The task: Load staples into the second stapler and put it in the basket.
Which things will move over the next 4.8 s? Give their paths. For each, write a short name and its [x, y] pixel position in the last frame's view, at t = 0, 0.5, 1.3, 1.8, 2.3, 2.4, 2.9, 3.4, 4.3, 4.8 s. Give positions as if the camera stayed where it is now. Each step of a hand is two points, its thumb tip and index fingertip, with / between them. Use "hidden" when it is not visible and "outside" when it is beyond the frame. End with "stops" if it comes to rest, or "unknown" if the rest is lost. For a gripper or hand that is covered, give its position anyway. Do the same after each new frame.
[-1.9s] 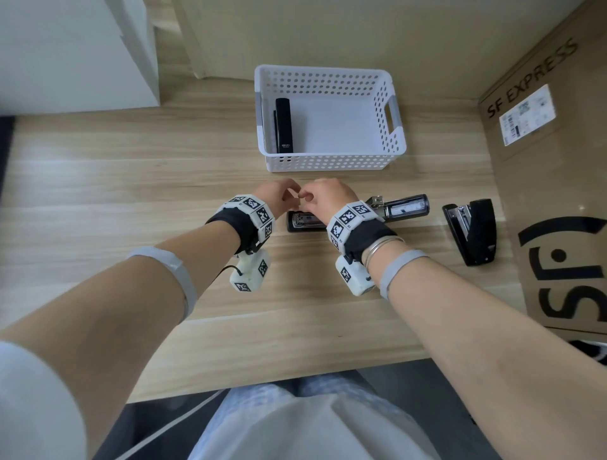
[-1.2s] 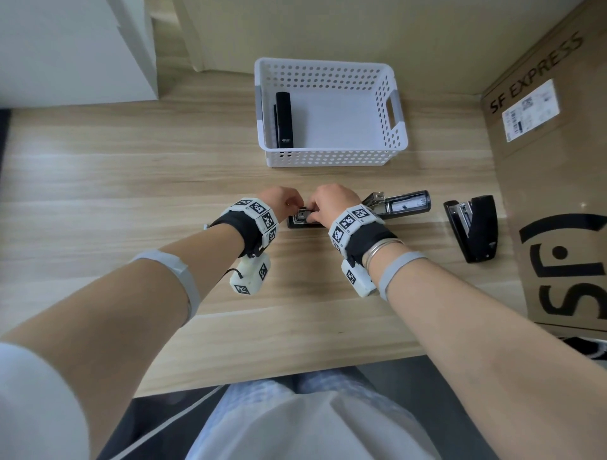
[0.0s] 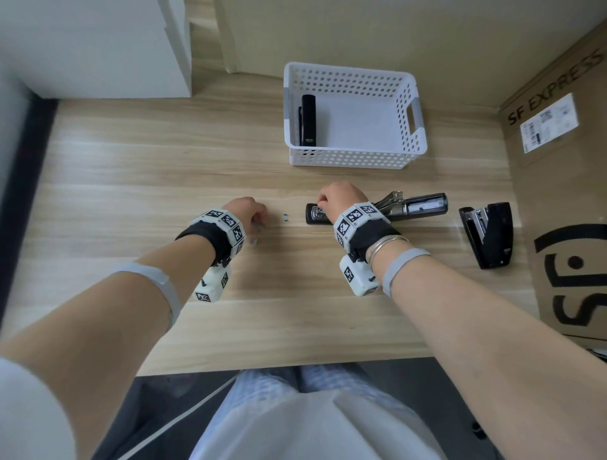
short staple strip: [259, 225] [305, 203] [322, 207] [318, 206] hidden hidden hidden hidden hidden hidden
short staple strip: [285, 217] hidden hidden hidden hidden [286, 216] [301, 199] [314, 193] [319, 206] [319, 207]
left hand: [256, 229]/[261, 222] [303, 201]/[303, 201] [303, 203]/[312, 207] [302, 204]/[313, 205] [282, 215]/[290, 206] [284, 216]/[291, 209] [298, 205]/[302, 203] [314, 205]/[322, 188] [299, 203]/[311, 201] [300, 201]/[311, 199]
right hand: [326, 199]/[318, 206] [322, 201]/[315, 195] [326, 205]/[327, 204] [319, 202]/[319, 201] [332, 197]/[328, 197] [331, 197]/[326, 197] [320, 204]/[317, 202] [314, 207]/[310, 201] [321, 204]/[320, 206] [319, 206]/[319, 204]

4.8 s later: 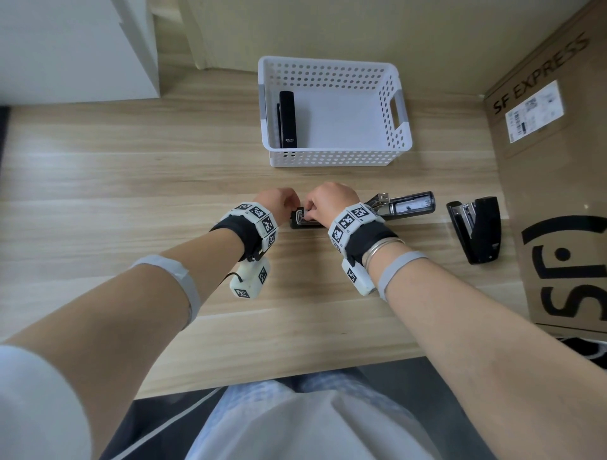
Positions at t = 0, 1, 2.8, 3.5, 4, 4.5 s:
left hand: [284, 206]/[295, 203] [282, 204]/[294, 202] [298, 210]/[302, 214] [297, 206]/[317, 210] [302, 208]/[304, 205] [297, 196]/[299, 197]
right hand: [304, 210]/[304, 209] [307, 209]/[306, 210] [325, 206]/[319, 208] [328, 206]/[325, 209] [326, 212]/[318, 210] [304, 202]/[304, 196]

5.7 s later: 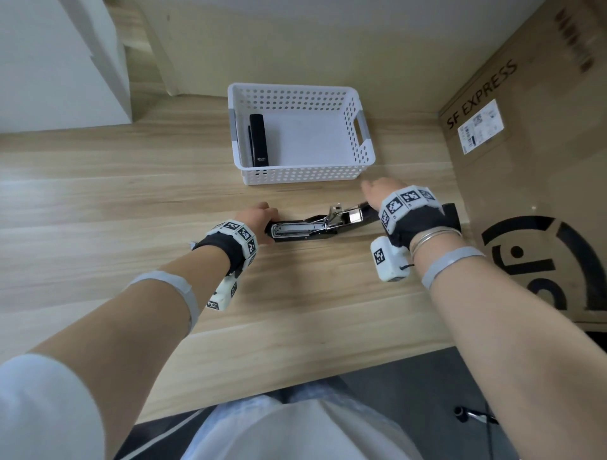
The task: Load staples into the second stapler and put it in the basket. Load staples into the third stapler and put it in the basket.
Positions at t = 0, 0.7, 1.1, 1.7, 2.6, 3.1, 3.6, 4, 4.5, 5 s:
large dark grey stapler: [324, 225] [296, 225] [297, 220] [304, 108] [298, 133] stops
glossy black stapler: [450, 220] [450, 220] [450, 220] hidden hidden [427, 213] [398, 205] [303, 218] stops
left hand: [273, 241]/[275, 220] [272, 239]/[270, 220] [273, 235]/[275, 213] [261, 109]/[266, 95] [255, 116]/[263, 118] [342, 176]/[351, 181] [321, 210]/[332, 197] [276, 230]/[273, 211] [276, 223]/[275, 217] [276, 224]/[273, 219]
right hand: [366, 179]/[376, 207] [287, 234]/[291, 220] [310, 233]/[296, 208] [309, 135]/[315, 80] [315, 115]/[335, 100] [432, 219]/[447, 199] [399, 217]/[406, 195] [306, 213]/[291, 194] [338, 210]/[325, 204] [331, 213]/[328, 206]

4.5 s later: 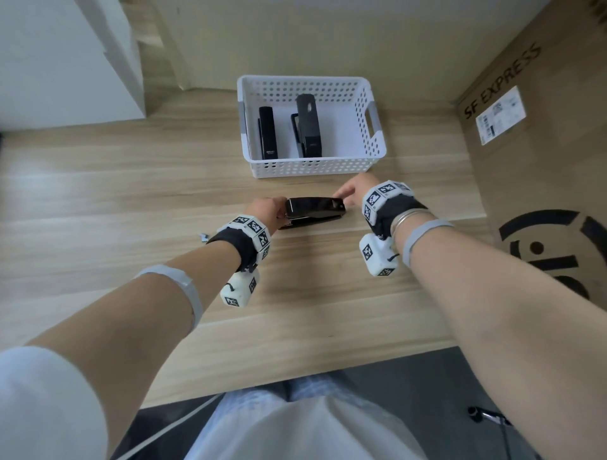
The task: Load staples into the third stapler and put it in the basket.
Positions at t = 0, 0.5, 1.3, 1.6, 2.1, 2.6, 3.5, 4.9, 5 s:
short staple strip: [229, 237] [229, 237] [229, 237] [229, 237] [231, 235] [264, 206] [270, 218] [272, 207] [279, 216]
left hand: [284, 216]/[283, 210] [284, 217]/[282, 212] [237, 222]/[239, 219] [223, 230]/[232, 218] [224, 230]/[224, 229] [259, 212]/[265, 210] [243, 217]/[252, 205] [266, 203]/[271, 205] [262, 208]/[266, 208]
right hand: [347, 203]/[335, 198] [341, 207]/[338, 199] [321, 215]/[309, 207] [328, 216]/[318, 208] [296, 219]/[293, 207] [268, 217]/[269, 207] [274, 215]/[274, 214] [271, 205]/[273, 205] [277, 211]/[278, 209]

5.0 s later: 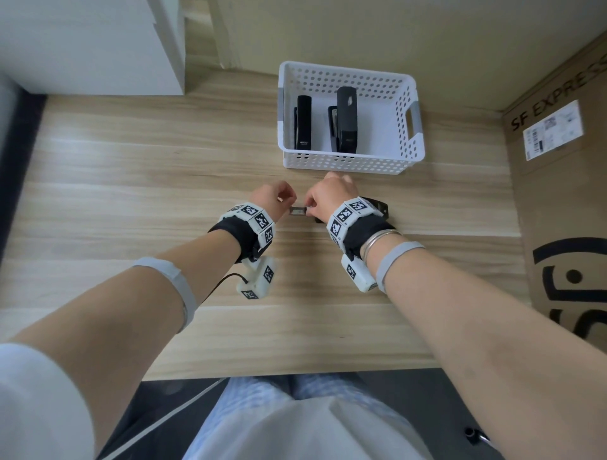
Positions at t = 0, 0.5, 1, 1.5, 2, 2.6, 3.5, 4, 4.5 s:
short staple strip: [246, 246] [246, 246] [246, 246] [249, 238] [282, 199] [301, 209] hidden hidden hidden
short staple strip: hidden hidden hidden hidden hidden hidden [228, 221] [256, 217] [288, 195]
left hand: [289, 199]/[293, 199] [290, 205]/[291, 204] [247, 229]/[264, 221] [245, 237]/[254, 236] [276, 200]/[281, 199] [288, 206]/[287, 203] [217, 222]/[232, 219] [253, 215]/[252, 210] [286, 194]/[287, 197]
right hand: [305, 204]/[306, 202] [303, 209]/[308, 207] [309, 207]/[314, 202] [301, 201]/[305, 199] [299, 198]/[296, 194] [301, 204]/[302, 205] [298, 199]/[308, 201] [303, 196]/[310, 203] [285, 197]/[289, 189]

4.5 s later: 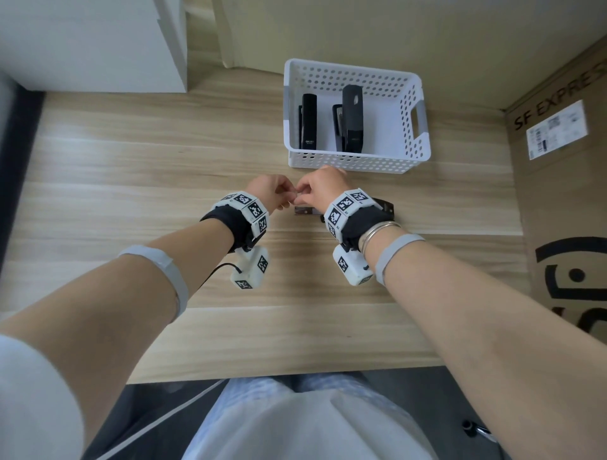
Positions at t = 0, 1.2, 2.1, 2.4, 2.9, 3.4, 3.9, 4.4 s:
short staple strip: [294, 195] [302, 209] hidden hidden hidden hidden hidden hidden
short staple strip: hidden hidden [265, 210] [281, 199] [301, 203] [299, 210] hidden hidden
left hand: [292, 194]/[293, 197] [277, 201]/[280, 200] [263, 211]/[266, 206] [280, 197]/[280, 197] [291, 195]/[294, 198] [284, 202]/[287, 206] [295, 200]/[289, 215] [314, 204]/[312, 216]
right hand: [291, 197]/[295, 189] [302, 205]/[309, 205] [311, 196]/[321, 204] [299, 207]/[291, 190] [300, 201]/[303, 202] [300, 208]/[307, 209] [311, 193]/[318, 194] [375, 217]/[377, 217]

